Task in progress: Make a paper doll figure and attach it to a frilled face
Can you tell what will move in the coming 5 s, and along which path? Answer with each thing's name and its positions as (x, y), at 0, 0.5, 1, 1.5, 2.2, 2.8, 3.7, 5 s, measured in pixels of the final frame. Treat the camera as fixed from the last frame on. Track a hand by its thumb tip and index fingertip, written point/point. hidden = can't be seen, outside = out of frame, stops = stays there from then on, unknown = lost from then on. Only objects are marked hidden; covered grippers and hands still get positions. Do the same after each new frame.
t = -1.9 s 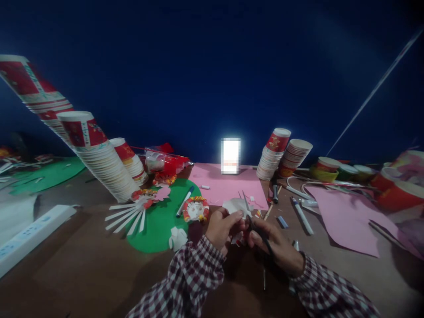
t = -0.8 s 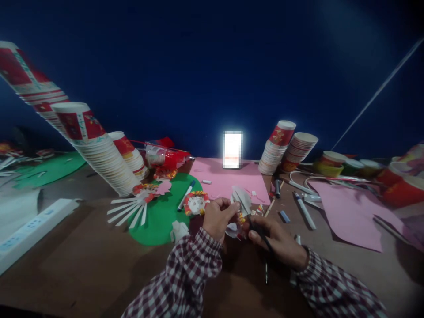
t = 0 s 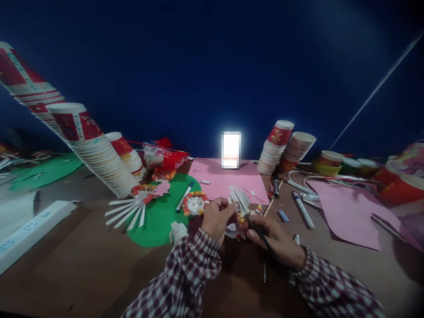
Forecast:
white paper doll cutout: (238, 200) (238, 199) (237, 199) (237, 200) (238, 201) (238, 201) (237, 203) (243, 208)
left hand: (242, 202)/(233, 208) (243, 203)/(235, 207) (244, 202)/(234, 206) (243, 204)/(236, 208) (246, 204)/(238, 211) (247, 204)/(242, 209) (241, 201)/(236, 201) (242, 200)/(243, 209)

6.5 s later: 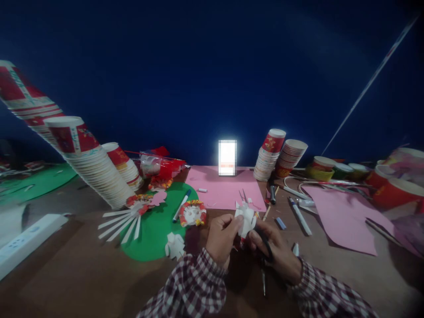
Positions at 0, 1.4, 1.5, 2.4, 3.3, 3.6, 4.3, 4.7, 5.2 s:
black-handled scissors: (254, 228) (252, 229) (253, 232) (255, 235) (256, 234) (255, 235) (268, 221) stops
white paper doll cutout: (245, 220) (246, 224) (246, 225) (250, 226) (250, 226) (250, 226) (249, 228) (255, 238) (250, 240)
left hand: (245, 214)/(242, 230) (244, 213)/(241, 220) (244, 213)/(240, 218) (242, 217)/(241, 216) (240, 218)/(240, 215) (240, 218)/(239, 214) (247, 221)/(239, 212) (254, 230)/(248, 223) (253, 229)/(248, 226)
right hand: (247, 235)/(241, 233) (247, 240)/(239, 237) (245, 242)/(238, 237) (248, 241)/(237, 227) (248, 240)/(236, 225) (246, 242)/(236, 225) (255, 225)/(252, 211) stops

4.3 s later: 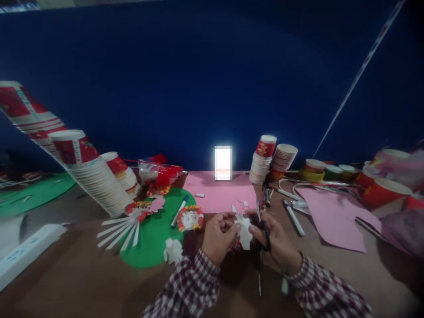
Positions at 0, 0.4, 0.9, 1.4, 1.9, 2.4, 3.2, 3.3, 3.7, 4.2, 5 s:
black-handled scissors: (261, 224) (260, 224) (260, 225) (259, 227) (269, 220) (260, 227) (264, 226) (264, 227) (262, 226) (256, 227) (252, 243)
white paper doll cutout: (244, 231) (250, 242) (245, 243) (240, 245) (238, 228) (240, 226) (243, 224) (243, 223) (241, 227) (237, 231) (165, 234)
left hand: (242, 225)/(235, 217) (249, 233)/(244, 227) (248, 232)/(243, 230) (243, 221)/(244, 227) (241, 231)/(237, 230) (246, 222)/(239, 227) (250, 237)/(242, 236) (252, 245)/(244, 240) (248, 247)/(241, 242) (239, 231)/(231, 232) (164, 229)/(164, 229)
right hand: (248, 229)/(246, 215) (252, 229)/(250, 217) (250, 230)/(248, 217) (246, 235)/(246, 218) (260, 215)/(256, 210) (253, 244)/(247, 225) (251, 234)/(252, 216) (252, 234)/(252, 216) (249, 235)/(249, 218) (244, 239)/(245, 221) (239, 248)/(246, 231)

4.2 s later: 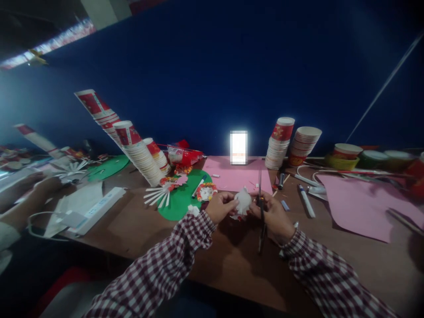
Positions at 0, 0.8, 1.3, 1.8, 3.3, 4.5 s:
black-handled scissors: (260, 200) (254, 210) (229, 233) (228, 245) (236, 239) (246, 218)
white paper doll cutout: (242, 201) (187, 200) hidden hidden (178, 225) (183, 228)
left hand: (243, 201)/(238, 203) (186, 195)/(186, 196) unknown
right hand: (247, 207)/(250, 195) (241, 212)/(250, 202) (238, 241)/(231, 228) (240, 250)/(231, 242) (248, 253)/(239, 245) (252, 229)/(249, 220)

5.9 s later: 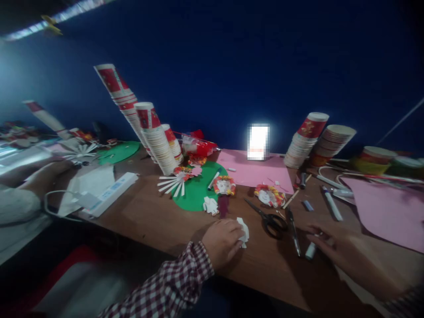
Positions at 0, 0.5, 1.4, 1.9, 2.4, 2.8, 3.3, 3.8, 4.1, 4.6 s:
white marker pen: (311, 249) (311, 249) (315, 243) (329, 234) (347, 222) (336, 224) (338, 227) (336, 229) (336, 229) (315, 227)
left hand: (241, 242)/(246, 236) (240, 240)/(246, 235) (238, 236)/(247, 229) (236, 240)/(241, 235) (235, 240)/(240, 235) (234, 239)/(242, 234) stops
right hand: (309, 234)/(305, 225) (312, 234)/(308, 226) (323, 242)/(311, 236) unknown

